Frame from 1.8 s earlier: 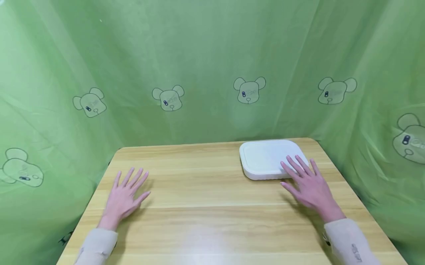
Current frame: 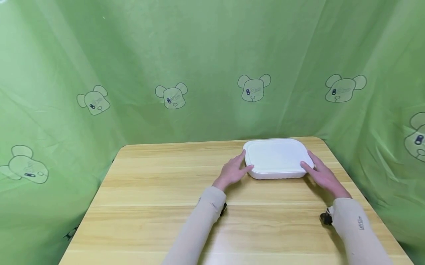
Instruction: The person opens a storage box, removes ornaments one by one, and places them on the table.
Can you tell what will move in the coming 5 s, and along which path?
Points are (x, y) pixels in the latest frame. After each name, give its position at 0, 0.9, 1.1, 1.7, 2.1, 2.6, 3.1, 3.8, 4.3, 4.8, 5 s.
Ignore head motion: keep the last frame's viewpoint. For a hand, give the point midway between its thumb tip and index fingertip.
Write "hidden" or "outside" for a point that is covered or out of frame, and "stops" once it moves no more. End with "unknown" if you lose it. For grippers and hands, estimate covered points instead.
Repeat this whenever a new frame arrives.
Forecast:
white plastic box lid: (278, 155) (278, 155) (278, 155) (279, 152) (279, 154) (282, 158) (285, 170) (291, 189) (293, 198) (293, 204) (292, 204)
left hand: (258, 156) (258, 156) (258, 156) (258, 153) (258, 154) (258, 157) (258, 165) (263, 183) (265, 191) (264, 196) (263, 197)

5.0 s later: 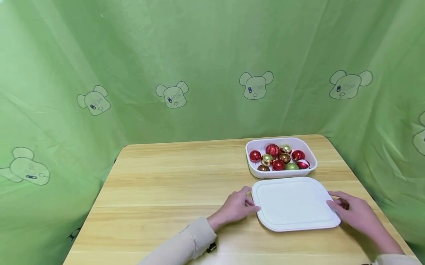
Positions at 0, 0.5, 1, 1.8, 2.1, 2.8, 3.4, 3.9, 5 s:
left hand: (266, 197) (266, 199) (265, 203) (265, 200) (262, 184) (265, 156) (266, 154) (268, 154) (269, 158)
right hand: (336, 196) (335, 198) (333, 199) (332, 196) (333, 182) (326, 147) (320, 152) stops

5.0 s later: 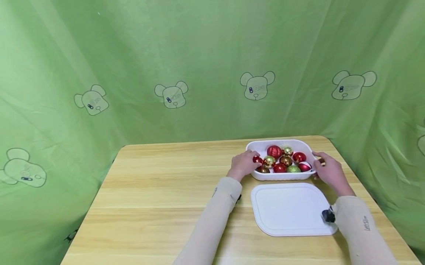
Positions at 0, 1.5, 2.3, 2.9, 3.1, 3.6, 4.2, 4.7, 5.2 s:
shiny red ball ornament: (257, 160) (253, 152) (235, 151) (229, 157) (228, 159) (229, 159) (233, 161) stops
left hand: (270, 159) (265, 149) (248, 149) (241, 155) (240, 156) (240, 156) (243, 155) (263, 156) (275, 163)

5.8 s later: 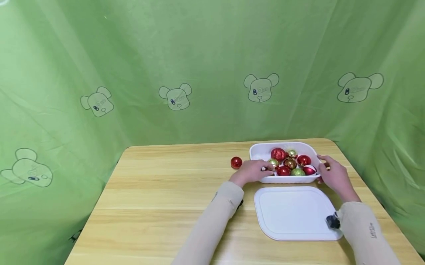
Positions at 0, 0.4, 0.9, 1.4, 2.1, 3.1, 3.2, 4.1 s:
bronze ball ornament: (268, 172) (268, 171) (270, 169) (268, 167) (262, 160) (243, 154) (241, 154) (225, 158)
left hand: (283, 171) (284, 172) (285, 171) (284, 166) (275, 157) (256, 152) (253, 152) (237, 155)

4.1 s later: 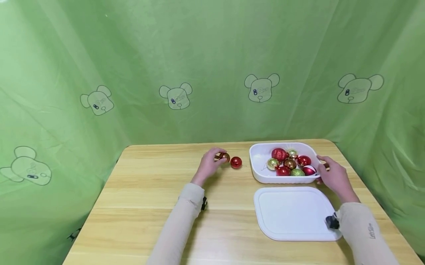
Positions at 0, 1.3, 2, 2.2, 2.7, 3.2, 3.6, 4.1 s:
left hand: (236, 155) (237, 159) (255, 155) (268, 157) (285, 162) (284, 165) stops

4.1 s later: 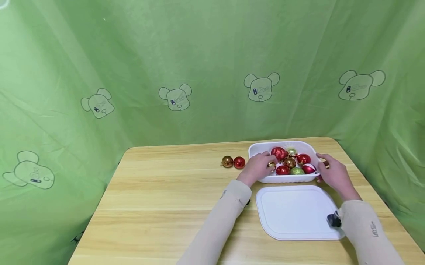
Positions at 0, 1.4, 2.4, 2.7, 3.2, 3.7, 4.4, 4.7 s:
gold ball ornament: (271, 165) (254, 155) (221, 153) (215, 155) (214, 160) stops
left hand: (285, 165) (266, 154) (233, 152) (227, 153) (226, 157) (226, 159) (226, 157) (232, 153)

